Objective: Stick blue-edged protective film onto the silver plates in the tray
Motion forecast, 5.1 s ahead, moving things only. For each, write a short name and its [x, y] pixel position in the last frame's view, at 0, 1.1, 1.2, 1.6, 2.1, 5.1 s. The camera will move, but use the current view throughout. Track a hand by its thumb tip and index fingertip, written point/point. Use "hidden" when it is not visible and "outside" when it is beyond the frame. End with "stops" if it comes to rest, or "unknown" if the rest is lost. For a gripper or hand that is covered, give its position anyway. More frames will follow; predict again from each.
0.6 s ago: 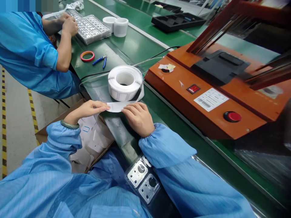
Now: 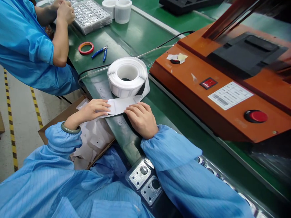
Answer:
long white backing paper strip: [117, 106] [119, 90] [126, 93] [152, 74] outside hidden
left hand: [108, 114]/[110, 113] [98, 89]/[97, 87] [111, 94]/[110, 91] [120, 81]/[109, 60] [113, 69]/[101, 54] [131, 81]/[110, 59]
right hand: [128, 112]/[125, 112] [125, 107]/[140, 90] [125, 103]/[149, 82] [156, 73]/[157, 59] outside/[197, 13] unknown

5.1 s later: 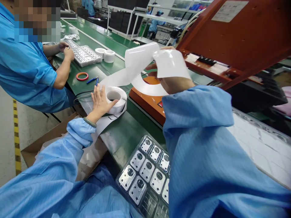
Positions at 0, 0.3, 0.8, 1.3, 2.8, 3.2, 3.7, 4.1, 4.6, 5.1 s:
white roll of protective film: [114, 100] [114, 100] [114, 100] [112, 105] [111, 105] [110, 106] [114, 104] [113, 106] [113, 106] [116, 103]
long white backing paper strip: hidden [152, 47] [170, 45] [128, 95] [116, 84] [120, 80] [117, 86] [115, 83] [103, 84] [113, 78]
left hand: [118, 101]/[103, 86] [105, 95]/[94, 85] [101, 91]/[100, 96] [106, 84]/[102, 95] [104, 106]/[103, 101] [103, 107]/[101, 104] [114, 115]/[111, 114] [114, 117]/[114, 115] [117, 117]/[118, 113] [120, 117]/[123, 109]

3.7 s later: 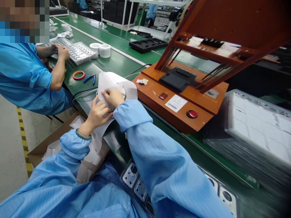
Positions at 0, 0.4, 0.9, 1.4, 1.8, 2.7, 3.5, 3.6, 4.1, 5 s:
long white backing paper strip: [114, 82] [110, 80] [97, 82] [106, 74] [110, 87] [86, 99] [80, 101] [79, 101] [82, 100] [100, 111]
left hand: [113, 113]/[110, 113] [113, 115]/[112, 114] [116, 115]/[117, 111] [119, 115]/[122, 106] [122, 109]/[123, 98] [112, 97]/[111, 95] [104, 94]/[103, 93] [103, 93]/[102, 93] [108, 99]/[107, 97] [128, 130]/[133, 114]
right hand: [102, 91]/[104, 95] [104, 79]/[106, 85] [95, 77]/[100, 85] [109, 67]/[116, 78] [112, 80]/[114, 92] [127, 104]/[127, 95] [131, 102]/[129, 98] [131, 102]/[130, 95] [130, 99]/[128, 96] [123, 93]/[125, 97]

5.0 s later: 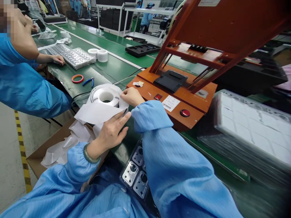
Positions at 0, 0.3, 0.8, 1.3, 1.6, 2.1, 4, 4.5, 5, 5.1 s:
long white backing paper strip: [99, 113] [118, 85] [135, 79] [132, 105] [132, 110] [137, 115] [85, 141] [35, 112] [71, 165] [78, 175]
left hand: [126, 129]/[130, 113] [123, 165]/[133, 148] [99, 112]/[95, 104] [102, 113]/[102, 109] [101, 116]/[100, 114] [100, 115]/[100, 116] [88, 133]/[71, 125] [38, 118]/[40, 113] unknown
right hand: [121, 95]/[122, 98] [128, 76]/[127, 80] [164, 64]/[158, 70] [106, 112]/[103, 110] [104, 114]/[104, 113] [104, 103]/[106, 104] [190, 181]/[182, 176] [188, 175]/[182, 173] [184, 179]/[180, 176] [184, 178]/[179, 175]

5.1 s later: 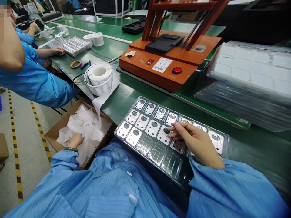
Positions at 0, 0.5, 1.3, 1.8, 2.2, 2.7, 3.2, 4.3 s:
white roll of protective film: [100, 78] [100, 78] [98, 81] [97, 80] [97, 73] [96, 75] [95, 73] [105, 69]
left hand: [86, 132]/[83, 133] [106, 88]/[98, 78] [85, 88]/[96, 81] [98, 87]/[98, 80] [109, 94]/[102, 80] [106, 103]/[102, 106] [67, 124]/[69, 123] [60, 123]/[59, 122]
right hand: [174, 124]/[171, 126] [173, 124]/[169, 128] [173, 126]/[169, 128] [173, 125]/[169, 128] [173, 126]/[169, 128] [167, 120]/[164, 124] [110, 83]/[108, 76] [107, 79]/[106, 68]

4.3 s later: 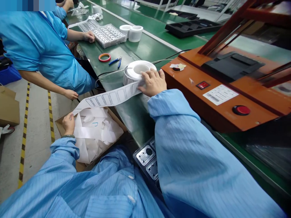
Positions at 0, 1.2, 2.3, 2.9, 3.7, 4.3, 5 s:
left hand: [73, 115]/[72, 113] [109, 93]/[108, 90] [124, 98]/[121, 92] [122, 93]/[124, 90] [126, 100]/[127, 91] [131, 102]/[133, 96] [137, 103]/[134, 100]
right hand: [139, 87]/[141, 73] [176, 134]/[172, 126] [174, 143]/[168, 137] [174, 143]/[169, 137] [150, 117]/[148, 113] [134, 100]/[132, 100] [134, 100]/[134, 101]

